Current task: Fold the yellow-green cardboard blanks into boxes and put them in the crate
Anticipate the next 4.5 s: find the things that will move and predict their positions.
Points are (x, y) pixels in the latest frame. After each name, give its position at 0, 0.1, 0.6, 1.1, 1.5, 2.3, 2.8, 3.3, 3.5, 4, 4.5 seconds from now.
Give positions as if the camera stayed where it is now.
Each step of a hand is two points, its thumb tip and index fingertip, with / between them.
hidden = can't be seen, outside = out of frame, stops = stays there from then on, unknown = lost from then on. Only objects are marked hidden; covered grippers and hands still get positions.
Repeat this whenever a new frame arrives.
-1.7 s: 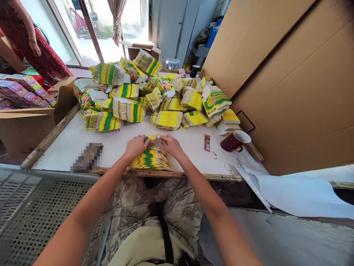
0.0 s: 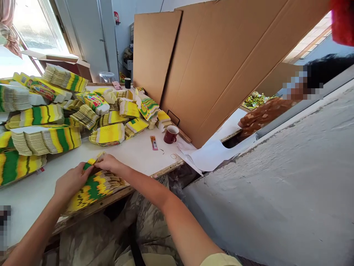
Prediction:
right hand: (93, 167)/(95, 166) (96, 167)/(98, 167) (111, 169)/(110, 171) (108, 162)/(107, 165) (105, 161)/(104, 160) (102, 165)/(103, 169) (108, 162)/(106, 164) (106, 162)/(106, 163) (104, 162)/(104, 162) (104, 164)/(104, 167) (110, 162)/(107, 163)

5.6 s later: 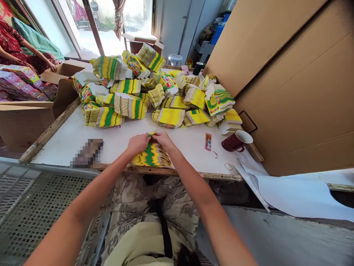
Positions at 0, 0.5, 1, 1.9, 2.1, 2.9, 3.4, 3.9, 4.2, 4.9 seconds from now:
stack of yellow-green cardboard blanks: (151, 154) (151, 152) (151, 154) (150, 154) (151, 154) (148, 153) (146, 151) (148, 155) (145, 149) (145, 146)
left hand: (150, 138)/(148, 139) (150, 136)/(147, 140) (150, 136)/(147, 141) (151, 137)/(148, 140) (151, 138)/(148, 140) (144, 137)/(143, 142) (125, 138)/(133, 134) (135, 165)/(135, 141) (140, 154)/(135, 136) unknown

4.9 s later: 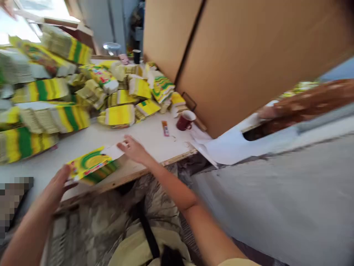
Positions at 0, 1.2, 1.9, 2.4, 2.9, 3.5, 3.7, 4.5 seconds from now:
stack of yellow-green cardboard blanks: (95, 166) (98, 170) (98, 170) (98, 170) (98, 170) (98, 170) (98, 170) (90, 176)
yellow-green cardboard box: (93, 159) (42, 243) (61, 235) (81, 238) (93, 237) (87, 235) (92, 234) outside
right hand: (114, 144)/(121, 137) (74, 226)/(71, 212) (77, 230)/(75, 234) (88, 243)/(74, 232) (82, 250)/(76, 216) (92, 246)/(82, 235) (98, 249)/(90, 242) (100, 172)/(98, 160)

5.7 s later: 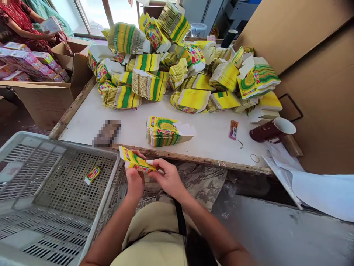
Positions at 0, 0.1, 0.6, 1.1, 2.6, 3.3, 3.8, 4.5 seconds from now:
yellow-green cardboard box: (137, 160) (145, 162) (157, 165) (158, 172) (97, 166) (105, 164) (111, 162) (111, 162)
yellow-green cardboard box: hidden hidden hidden hidden (164, 125) (128, 158) (149, 163) (161, 172)
left hand: (131, 165)/(139, 156) (139, 163)/(141, 158) (161, 181)/(156, 156) (157, 183)/(159, 165) (105, 174)/(91, 159) (121, 154)/(134, 149) (137, 162)/(142, 157) (162, 182)/(160, 164)
right hand: (147, 174)/(147, 166) (156, 168)/(154, 165) (161, 172)/(160, 160) (155, 177)/(154, 153) (174, 136)/(175, 124) (143, 182)/(145, 161) (164, 165)/(161, 165) (156, 166)/(150, 156)

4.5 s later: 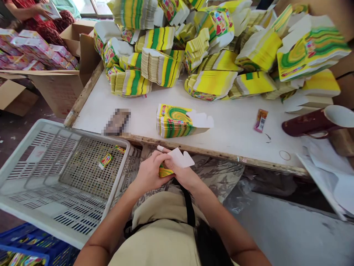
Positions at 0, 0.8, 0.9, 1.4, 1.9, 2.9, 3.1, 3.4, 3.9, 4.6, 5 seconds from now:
yellow-green cardboard box: (170, 165) (162, 161) (162, 162) (119, 155) (114, 151) stops
yellow-green cardboard box: hidden hidden hidden (178, 114) (171, 122) (165, 161) (174, 165) (172, 165) (161, 163) (116, 162) (114, 176)
left hand: (171, 174)/(169, 156) (162, 171)/(162, 152) (163, 171)/(164, 152) (130, 165)/(119, 146) (163, 169)/(161, 146) (171, 179)/(165, 151) (176, 176)/(170, 153) (170, 175)/(170, 157) (162, 170)/(160, 155) (125, 170)/(116, 152) (161, 172)/(157, 147)
right hand: (165, 158)/(159, 147) (166, 169)/(160, 164) (168, 170)/(162, 165) (179, 139)/(184, 123) (180, 138)/(183, 122) (173, 167)/(170, 159) unknown

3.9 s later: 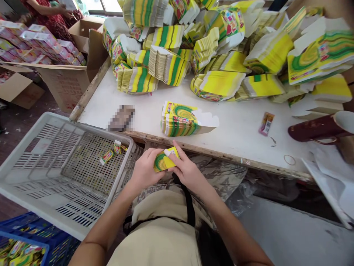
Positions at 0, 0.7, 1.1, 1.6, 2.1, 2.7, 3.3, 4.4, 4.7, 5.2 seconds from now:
yellow-green cardboard box: (166, 160) (120, 156) (119, 170) stops
yellow-green cardboard box: hidden (184, 112) (182, 113) (150, 147) (169, 158) (173, 161) (166, 160) (114, 160) stops
yellow-green cardboard box: hidden hidden hidden (186, 112) (186, 112) (186, 112) (186, 112) (153, 146) (149, 147) (170, 157)
left hand: (165, 167)/(164, 152) (128, 165)/(120, 147) (164, 168)/(162, 144) (144, 151)/(156, 140) (166, 181)/(162, 141) (171, 171)/(172, 154) (165, 169)/(165, 153) (151, 151)/(160, 137) (137, 147)/(151, 143) (162, 175)/(159, 138)
right hand: (171, 166)/(165, 152) (190, 128)/(196, 113) (190, 128)/(194, 115) (157, 166)/(159, 152) (178, 162)/(169, 162) (171, 161)/(168, 141) (173, 168)/(165, 161) (166, 158)/(165, 143) (155, 166)/(156, 154) (181, 162)/(172, 164)

